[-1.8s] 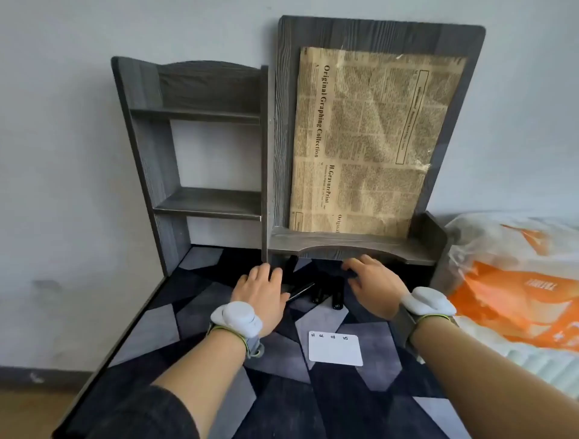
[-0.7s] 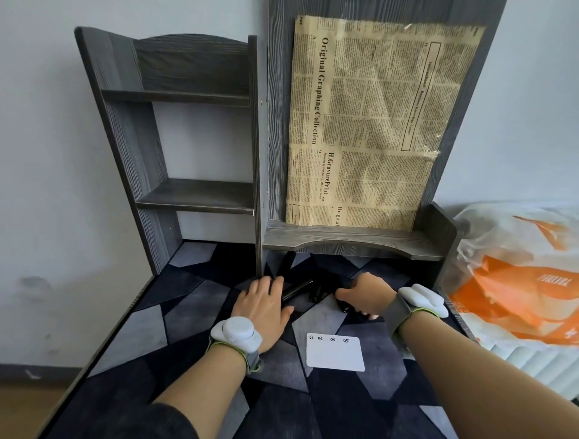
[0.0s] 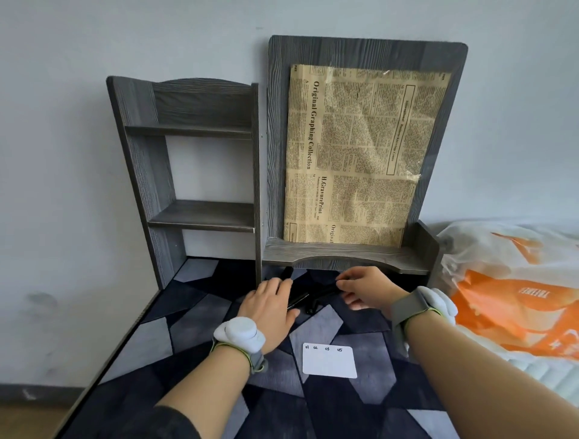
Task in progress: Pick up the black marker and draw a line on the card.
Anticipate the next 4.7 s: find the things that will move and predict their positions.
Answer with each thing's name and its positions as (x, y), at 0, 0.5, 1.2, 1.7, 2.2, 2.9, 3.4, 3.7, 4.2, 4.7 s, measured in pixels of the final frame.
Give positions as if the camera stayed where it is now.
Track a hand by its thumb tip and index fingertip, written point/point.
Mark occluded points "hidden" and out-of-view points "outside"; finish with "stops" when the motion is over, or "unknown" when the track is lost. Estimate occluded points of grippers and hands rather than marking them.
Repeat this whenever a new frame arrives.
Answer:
black lipstick-style marker: (336, 287) (325, 288) (337, 280) (335, 287) (336, 288) (331, 294) (327, 295) (328, 294) (329, 291) (342, 307)
black marker cap: (322, 291) (307, 292) (290, 300) (290, 323) (291, 324) (296, 325) stops
left hand: (299, 303)/(292, 273) (315, 296)/(306, 282) (293, 303)/(288, 294) (294, 326)/(289, 311) (297, 333)/(290, 312) (324, 293)/(311, 303) (319, 303)/(314, 294) (323, 296)/(314, 293) (328, 303)/(314, 288) (303, 355)/(298, 339)
right hand: (337, 282)/(336, 283) (324, 281)/(324, 287) (346, 273)/(345, 277) (342, 279)/(339, 284) (341, 281)/(339, 286) (332, 288)/(326, 294) (332, 289)/(331, 296) (334, 287)/(331, 294) (336, 285)/(326, 289) (335, 298)/(338, 305)

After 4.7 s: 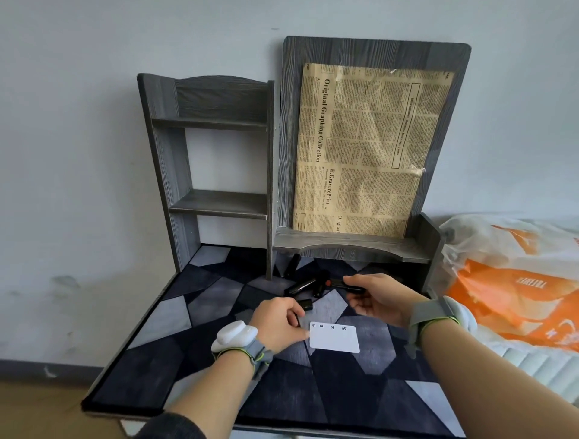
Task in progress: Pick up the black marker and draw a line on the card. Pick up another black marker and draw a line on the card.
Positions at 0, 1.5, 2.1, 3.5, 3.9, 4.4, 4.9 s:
black lipstick-style marker: (347, 287) (333, 315) (332, 319) (334, 311) (335, 305) (329, 288) (325, 289)
left hand: (310, 331)/(305, 317) (320, 337)/(318, 309) (321, 337)/(319, 309) (321, 338)/(317, 308) (321, 337)/(314, 307) (318, 306)/(308, 284) (321, 295)/(317, 286)
right hand: (341, 280)/(343, 287) (334, 319)/(329, 315) (330, 325)/(329, 321) (331, 314)/(330, 311) (341, 301)/(338, 299) (335, 279)/(332, 282) (329, 278)/(328, 289)

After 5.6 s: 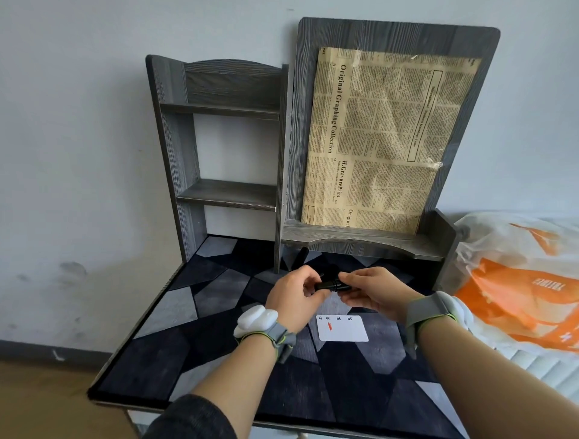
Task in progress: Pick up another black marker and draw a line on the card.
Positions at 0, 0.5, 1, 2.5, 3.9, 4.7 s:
black lipstick-style marker: (333, 285) (337, 282) (339, 289) (337, 285) (389, 268) (376, 263)
black marker cap: (309, 299) (309, 299) (308, 300) (315, 288) hidden hidden
left hand: (328, 290)/(321, 285) (307, 294)/(306, 280) (310, 301)/(307, 284) (322, 294)/(323, 279) (309, 279)/(312, 272) (296, 286)/(304, 282)
right hand: (337, 274)/(334, 284) (342, 272)/(339, 279) (348, 287)/(347, 286) (346, 281)/(342, 278) (383, 280)/(392, 275) (375, 275)/(376, 267)

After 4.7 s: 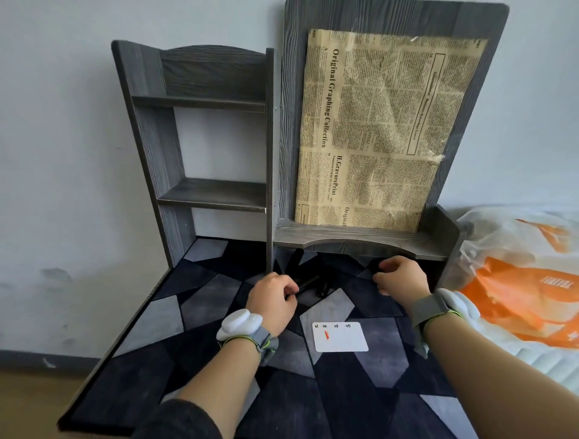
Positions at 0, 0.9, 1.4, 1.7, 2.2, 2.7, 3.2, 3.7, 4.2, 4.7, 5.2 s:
black lipstick-style marker: (375, 266) (387, 274) stops
black lipstick-style marker: (325, 283) (336, 286) (344, 276) (341, 271) (337, 270) (329, 282) (333, 285) (334, 285) (332, 284) (333, 282) (343, 276)
black marker cap: (323, 291) (335, 291) (337, 280) (328, 280) (328, 283) (315, 289) (314, 288) (319, 288) (318, 289) (317, 286) (302, 304)
left hand: (291, 292)/(298, 287) (295, 303)/(300, 302) (292, 305)/(300, 305) (288, 309)/(299, 309) (289, 313)/(300, 312) (321, 304)/(314, 284) (320, 292)/(316, 282) (317, 287)/(316, 290) (313, 283)/(313, 301) (324, 285)/(315, 299) (311, 308)/(303, 292)
right hand: (374, 278)/(376, 268) (345, 287)/(322, 283) (339, 292)/(333, 277) (336, 288)/(335, 270) (335, 285)/(333, 268) (334, 277)/(330, 271) (333, 271)/(332, 282) (334, 272)/(332, 285) (332, 268)/(327, 279) (335, 266)/(330, 277) (350, 264)/(343, 272)

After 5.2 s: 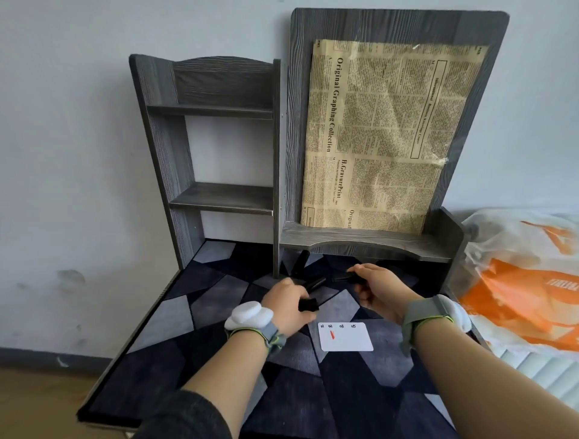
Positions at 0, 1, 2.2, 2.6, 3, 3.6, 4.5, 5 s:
black lipstick-style marker: (347, 277) (343, 287) (333, 284) (335, 283) (338, 286) (335, 313) stops
left hand: (316, 309)/(309, 293) (339, 295)/(323, 279) (336, 289)/(330, 280) (338, 291)/(329, 272) (309, 311)/(308, 302) (330, 342)/(312, 341) stops
right hand: (355, 265)/(347, 273) (349, 276)/(350, 286) (340, 275)/(337, 281) (343, 271)/(333, 280) (339, 281)/(342, 285) (330, 321)/(329, 312) stops

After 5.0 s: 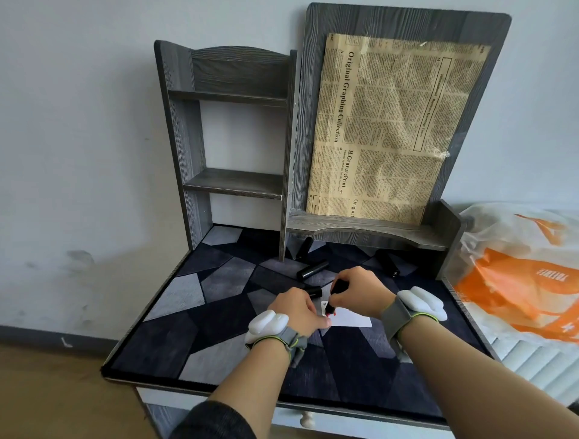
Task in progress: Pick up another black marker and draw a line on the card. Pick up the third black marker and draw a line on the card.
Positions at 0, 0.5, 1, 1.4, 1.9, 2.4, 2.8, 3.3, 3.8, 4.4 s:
black lipstick-style marker: (337, 292) (343, 287) (343, 277) (344, 267) (341, 263) (341, 262) (341, 262) (344, 262) (345, 274) (335, 272)
black marker cap: (313, 292) (313, 292) (313, 292) (313, 292) (313, 292) (313, 292) (313, 292) (313, 292) (309, 290) (316, 277)
left hand: (333, 319)/(316, 316) (333, 316)/(316, 316) (323, 298)/(314, 294) (340, 279)/(328, 256) (338, 262)/(330, 256) (345, 264)/(330, 255) (337, 259)/(329, 257) (319, 256)/(313, 256) (314, 292)/(309, 279) (327, 283)/(324, 270)
right hand: (330, 298)/(333, 294) (339, 282)/(340, 284) (348, 263)/(350, 271) (348, 247)/(342, 267) (346, 245)/(342, 263) (345, 246)/(343, 263) (342, 246)/(341, 262) (351, 246)/(350, 260) (350, 258)/(350, 270) (336, 256)/(337, 267)

